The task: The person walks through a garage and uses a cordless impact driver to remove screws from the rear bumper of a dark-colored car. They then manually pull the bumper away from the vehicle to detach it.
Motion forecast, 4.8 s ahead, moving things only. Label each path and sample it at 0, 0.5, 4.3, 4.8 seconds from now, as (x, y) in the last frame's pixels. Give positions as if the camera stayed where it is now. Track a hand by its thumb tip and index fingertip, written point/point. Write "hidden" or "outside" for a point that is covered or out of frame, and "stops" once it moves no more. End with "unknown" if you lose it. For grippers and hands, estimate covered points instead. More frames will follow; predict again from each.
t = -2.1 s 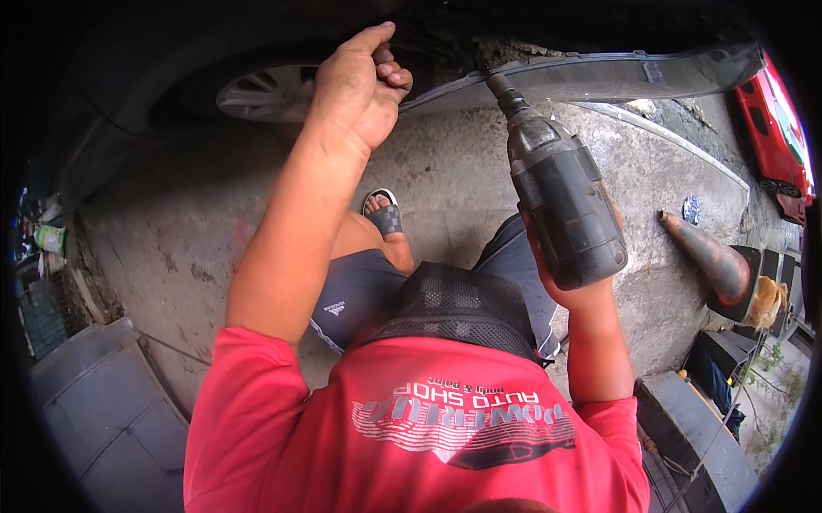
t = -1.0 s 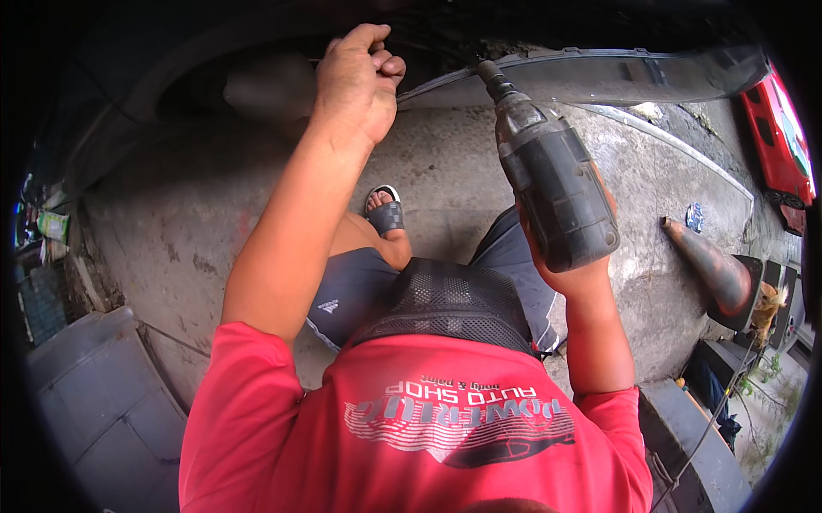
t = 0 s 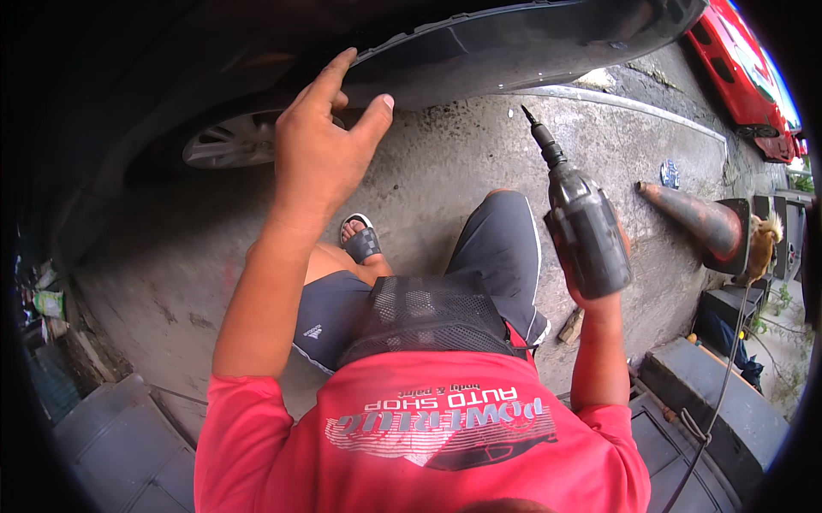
cordless impact driver: (584, 224) (560, 237) (570, 196) (570, 196)
left hand: (376, 99)/(352, 74) (424, 57)/(444, 16) (384, 78)/(377, 80) (410, 72)/(401, 69)
right hand: (556, 230)/(565, 199) (563, 254)/(577, 233) unknown

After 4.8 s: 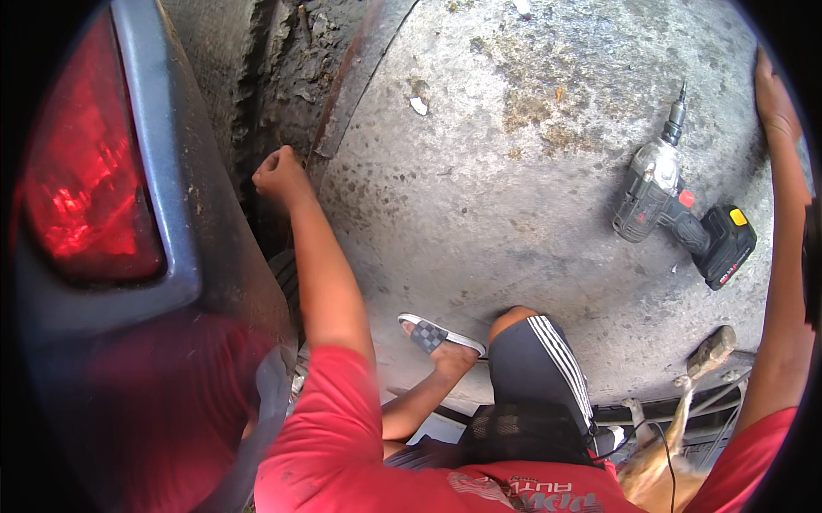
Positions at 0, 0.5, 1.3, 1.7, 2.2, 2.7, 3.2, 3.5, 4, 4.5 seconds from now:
dark gray car rear bumper: (186, 359) (186, 359) (186, 359) (186, 359) (209, 420) (229, 454) (256, 422) (253, 413) (256, 410) (246, 409)
left hand: (289, 154)/(281, 159) (424, 249)/(383, 218) (373, 375)/(364, 369) (346, 395)/(340, 386) (286, 444)/(262, 420) (326, 460)/(296, 439) (328, 457)/(297, 436) (325, 456)/(295, 435) stops

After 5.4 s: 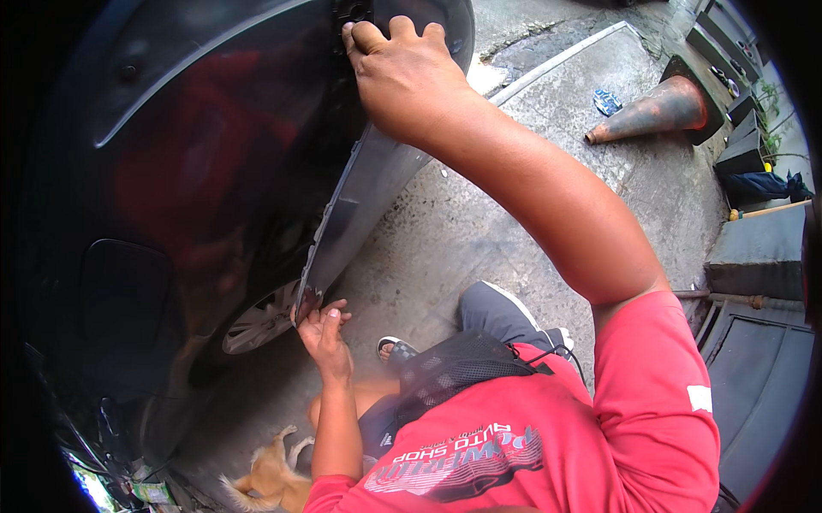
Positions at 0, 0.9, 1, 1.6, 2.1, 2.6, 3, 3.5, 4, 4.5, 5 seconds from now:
dark gray car rear bumper: (381, 169) (393, 165) (395, 165) (401, 162) (390, 163) (392, 155) (402, 141) (389, 139) (367, 162) (332, 184) (332, 184)
left hand: (334, 311)/(313, 292) (340, 314)/(314, 296) (341, 315)/(315, 296) (340, 316)/(312, 299) (335, 313)/(313, 295) (330, 310)/(309, 292) (335, 306)/(312, 285) (329, 300)/(310, 283) (315, 307)/(302, 293) (350, 331)/(347, 340) (420, 234)/(413, 231)
right hand: (384, 69)/(357, 30) (409, 88)/(378, 67) (407, 86)/(380, 63) (396, 78)/(367, 40) (388, 79)/(364, 36) (380, 74)/(358, 19) (388, 79)/(363, 14) (378, 71)/(356, 14) (494, 157)/(471, 132) (542, 214)/(542, 193) (539, 215)/(541, 193)

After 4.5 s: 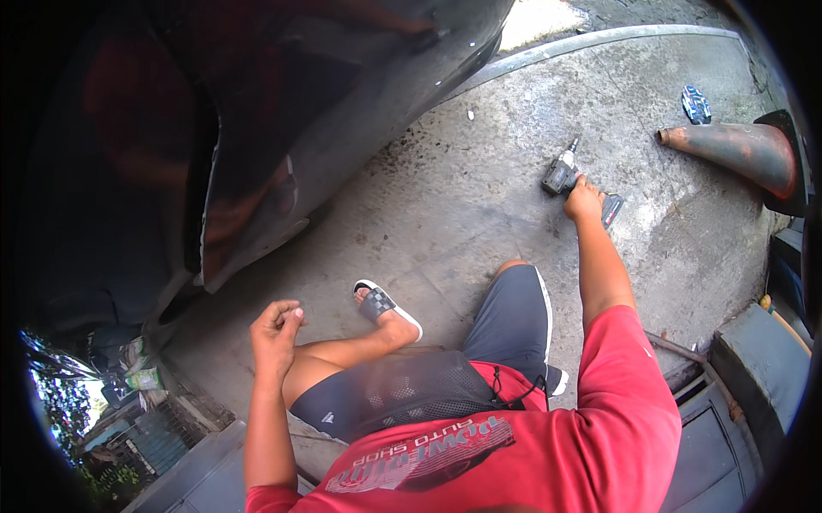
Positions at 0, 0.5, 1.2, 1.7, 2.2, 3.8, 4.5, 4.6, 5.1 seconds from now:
cordless impact driver: (569, 180) (568, 181) (566, 185) (550, 247) (560, 315) (351, 137) (321, 121) (337, 125) (374, 110)
left hand: (300, 307)/(296, 315) (421, 186)/(414, 178) (444, 189)/(437, 188) (458, 178)/(465, 183) (480, 152)/(521, 164) outside outside outside outside
right hand: (575, 199)/(585, 174) (572, 197)/(584, 172) (571, 200)/(583, 173) (539, 265)/(554, 238) (536, 329)/(561, 288) (369, 198)/(350, 62) (351, 226)/(360, 104) (358, 220)/(372, 97) (373, 202)/(386, 119)

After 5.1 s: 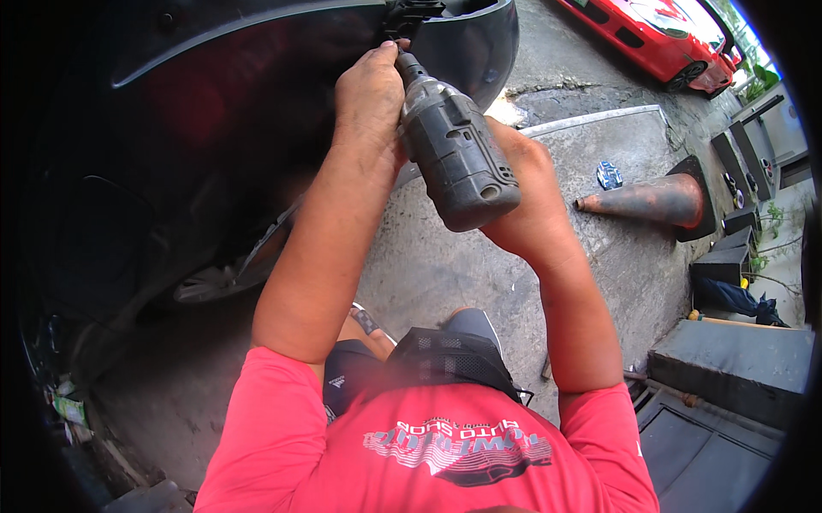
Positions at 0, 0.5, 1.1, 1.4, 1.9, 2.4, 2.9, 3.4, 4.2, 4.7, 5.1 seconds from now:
cordless impact driver: (457, 149) (464, 152) (470, 162) (472, 160) (475, 149) (469, 152) (473, 153) (483, 145) (446, 175) (397, 161) (380, 145)
left hand: (391, 44)/(412, 46) (397, 36)/(417, 41) (398, 40)/(419, 46) (399, 37)/(423, 44) (393, 44)/(421, 47) (390, 54)/(417, 51) (395, 59)/(422, 52) (394, 59)/(421, 59) (389, 60)/(412, 47) (378, 59)/(413, 46) (373, 55)/(408, 44)
right hand: (456, 180)/(467, 151) (456, 181)/(461, 147) (447, 191)/(453, 158) (449, 191)/(454, 165) (454, 187)/(446, 157) (440, 190)/(444, 152) (435, 197)/(444, 157) (451, 194)/(443, 168) (408, 201)/(421, 160) (389, 190)/(452, 97) (384, 184)/(439, 84)

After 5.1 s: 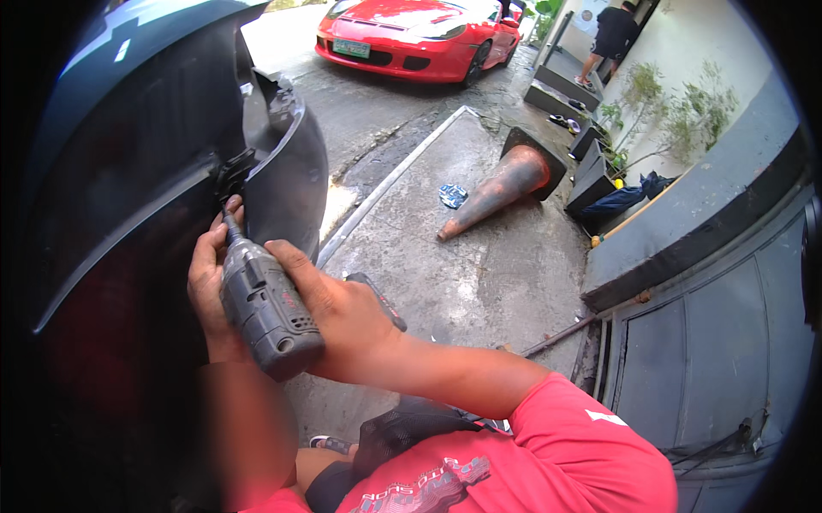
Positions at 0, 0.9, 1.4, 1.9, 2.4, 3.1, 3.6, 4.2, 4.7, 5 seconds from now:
cordless impact driver: (267, 305) (300, 298) (327, 286) (336, 271) (341, 264) (347, 258) (345, 256) (336, 258) (332, 260) (327, 263)
left hand: (223, 222)/(245, 196) (225, 219)/(250, 197) (240, 213)/(251, 194) (244, 204)/(259, 190) (258, 191)/(269, 193) stops
right hand: (286, 334)/(286, 232) (300, 327)/(294, 246) (320, 311)/(307, 261) (333, 311)/(318, 282) (336, 307)/(322, 281) (338, 302)/(324, 281) (331, 300)/(320, 280) (328, 302)/(317, 279) (324, 306)/(312, 275) (322, 307)/(306, 268)

